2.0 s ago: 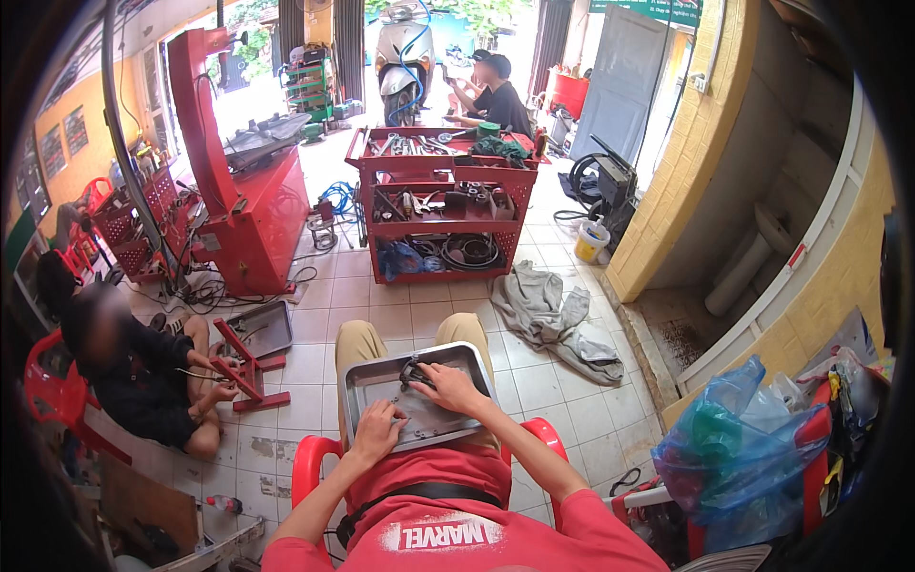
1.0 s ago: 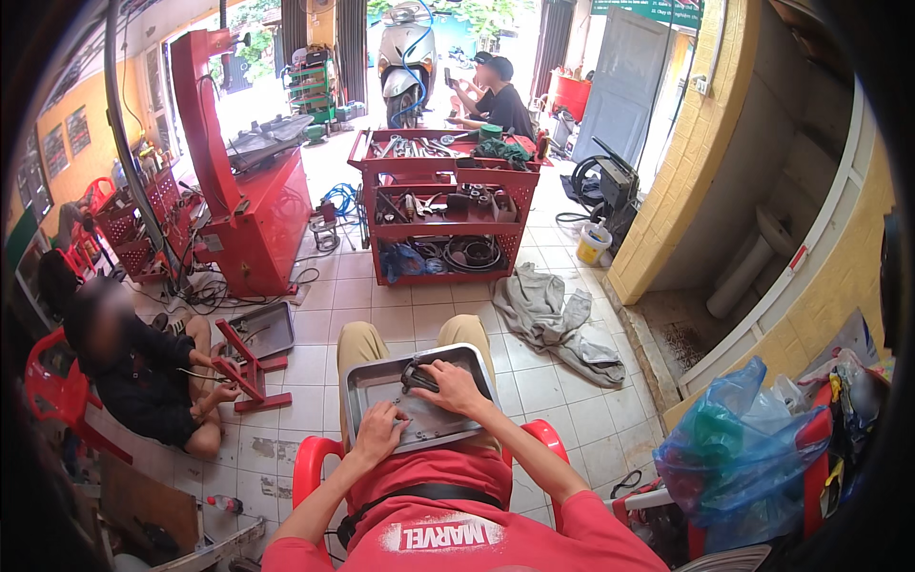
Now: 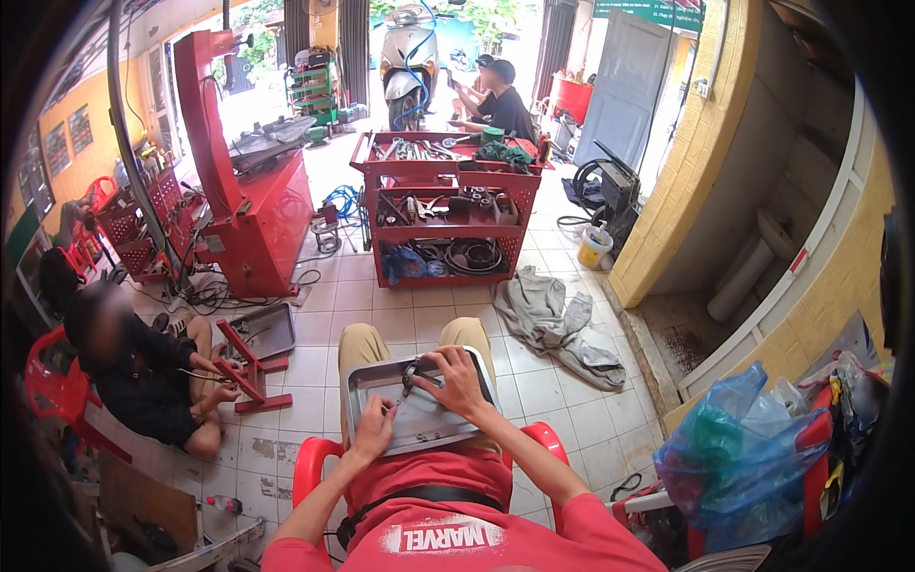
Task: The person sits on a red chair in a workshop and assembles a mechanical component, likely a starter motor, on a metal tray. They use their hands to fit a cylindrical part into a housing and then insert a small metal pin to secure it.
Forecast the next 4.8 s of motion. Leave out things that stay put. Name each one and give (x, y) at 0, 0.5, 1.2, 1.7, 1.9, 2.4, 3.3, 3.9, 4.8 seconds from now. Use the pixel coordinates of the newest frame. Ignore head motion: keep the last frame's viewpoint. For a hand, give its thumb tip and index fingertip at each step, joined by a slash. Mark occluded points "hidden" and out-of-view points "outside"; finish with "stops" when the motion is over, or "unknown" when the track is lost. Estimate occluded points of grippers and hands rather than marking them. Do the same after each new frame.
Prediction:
right hand: (417, 381)/(424, 358) (418, 434)/(412, 422) (423, 436)/(422, 426) (430, 434)/(425, 423) (430, 433)/(425, 424) (428, 430)/(421, 421) (425, 423)/(409, 411) (429, 422)/(410, 418) (425, 420)/(411, 421)

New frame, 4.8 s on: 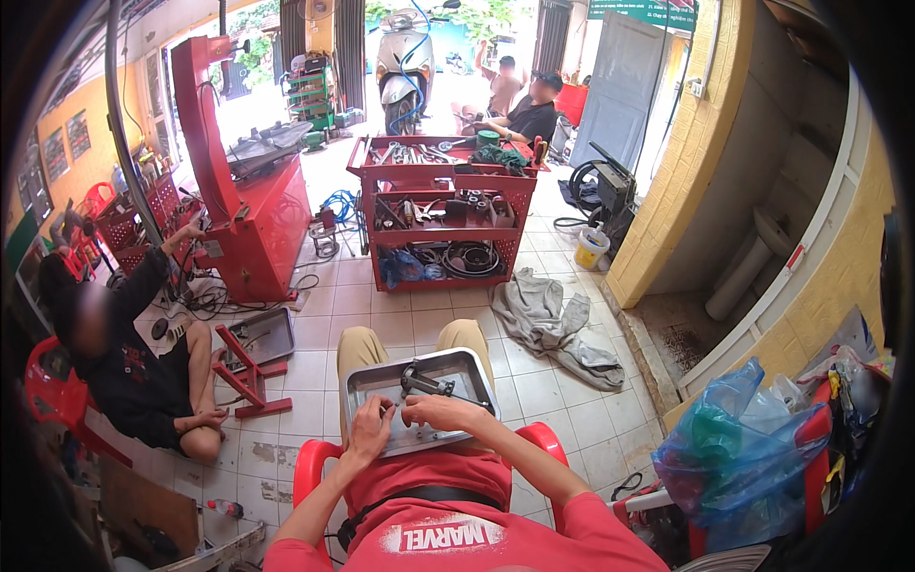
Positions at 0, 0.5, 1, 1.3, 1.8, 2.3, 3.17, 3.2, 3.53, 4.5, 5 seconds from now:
right hand: (424, 421)/(410, 423) (423, 422)/(411, 423) (425, 423)/(410, 423) (425, 421)/(410, 421) (424, 394)/(411, 386) (406, 398)/(401, 387) stops

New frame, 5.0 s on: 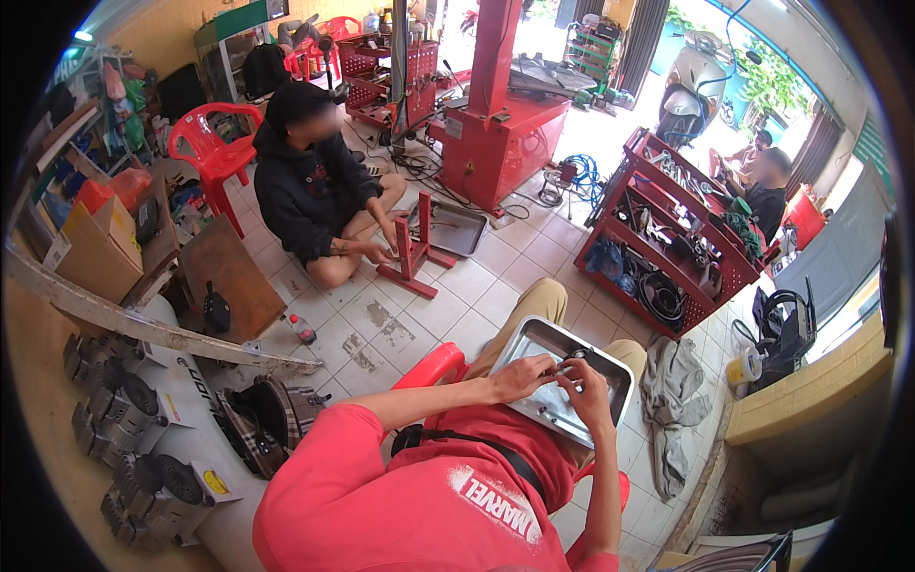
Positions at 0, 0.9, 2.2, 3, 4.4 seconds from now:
small cylindrical metal part: (558, 370) (603, 357) (626, 361) (624, 362) (555, 393)
left hand: (554, 380)/(553, 372) (593, 355)/(594, 339) (610, 358)/(613, 348) (609, 361)/(613, 351) (560, 379)/(548, 397)
right hand: (560, 379)/(564, 368) (608, 368)/(617, 362) (631, 377)/(640, 364) (636, 373)/(641, 361) (559, 398)/(567, 392)

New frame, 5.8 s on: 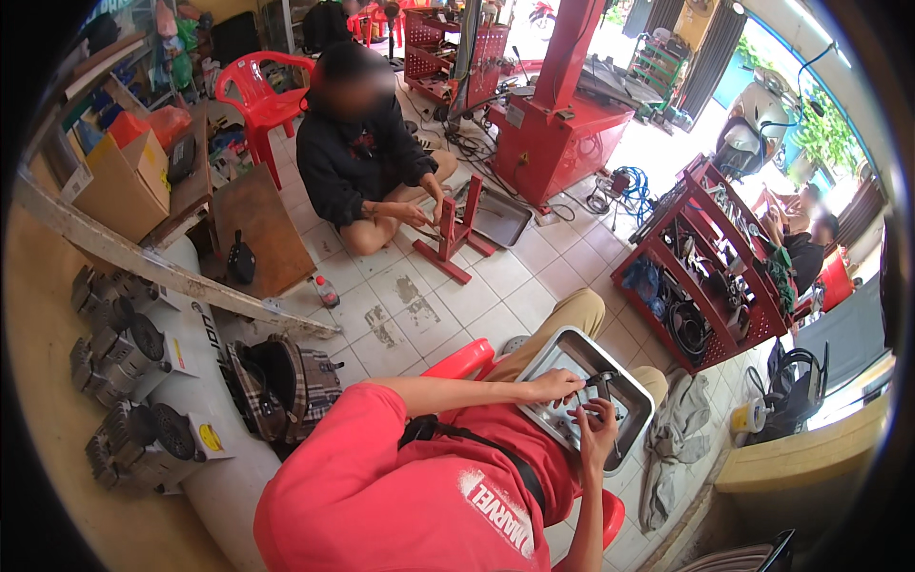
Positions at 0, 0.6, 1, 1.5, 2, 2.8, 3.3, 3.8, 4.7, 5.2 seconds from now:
left hand: (585, 382)/(572, 398) (586, 388)/(570, 402) (589, 392)/(572, 401) (583, 396)/(580, 397) stops

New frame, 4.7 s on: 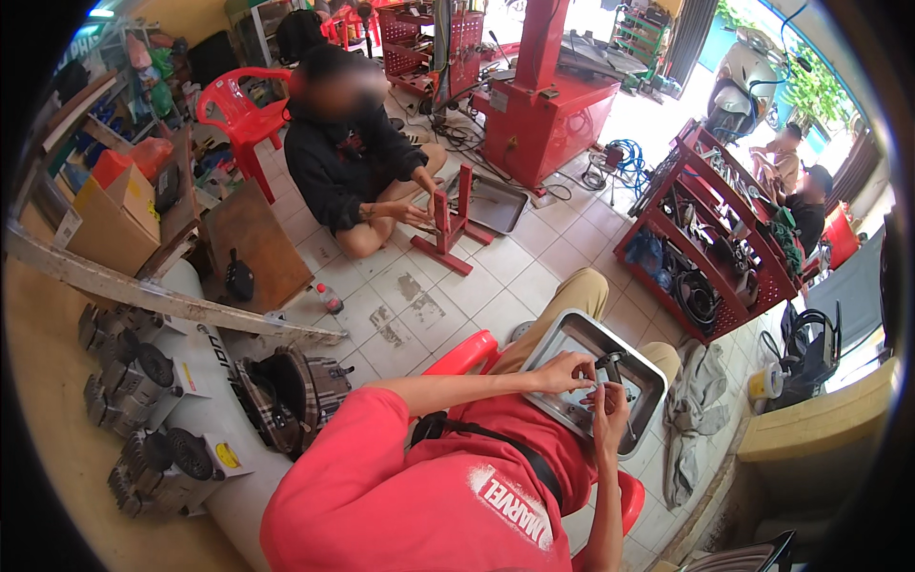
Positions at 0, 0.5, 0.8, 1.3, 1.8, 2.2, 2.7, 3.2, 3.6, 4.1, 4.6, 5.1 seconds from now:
right hand: (598, 389)/(601, 386) (594, 390)/(591, 392) (599, 388)/(595, 386) (595, 388)/(591, 386) (600, 389)/(594, 385) (586, 386)/(580, 384) (595, 387)/(595, 386) stops

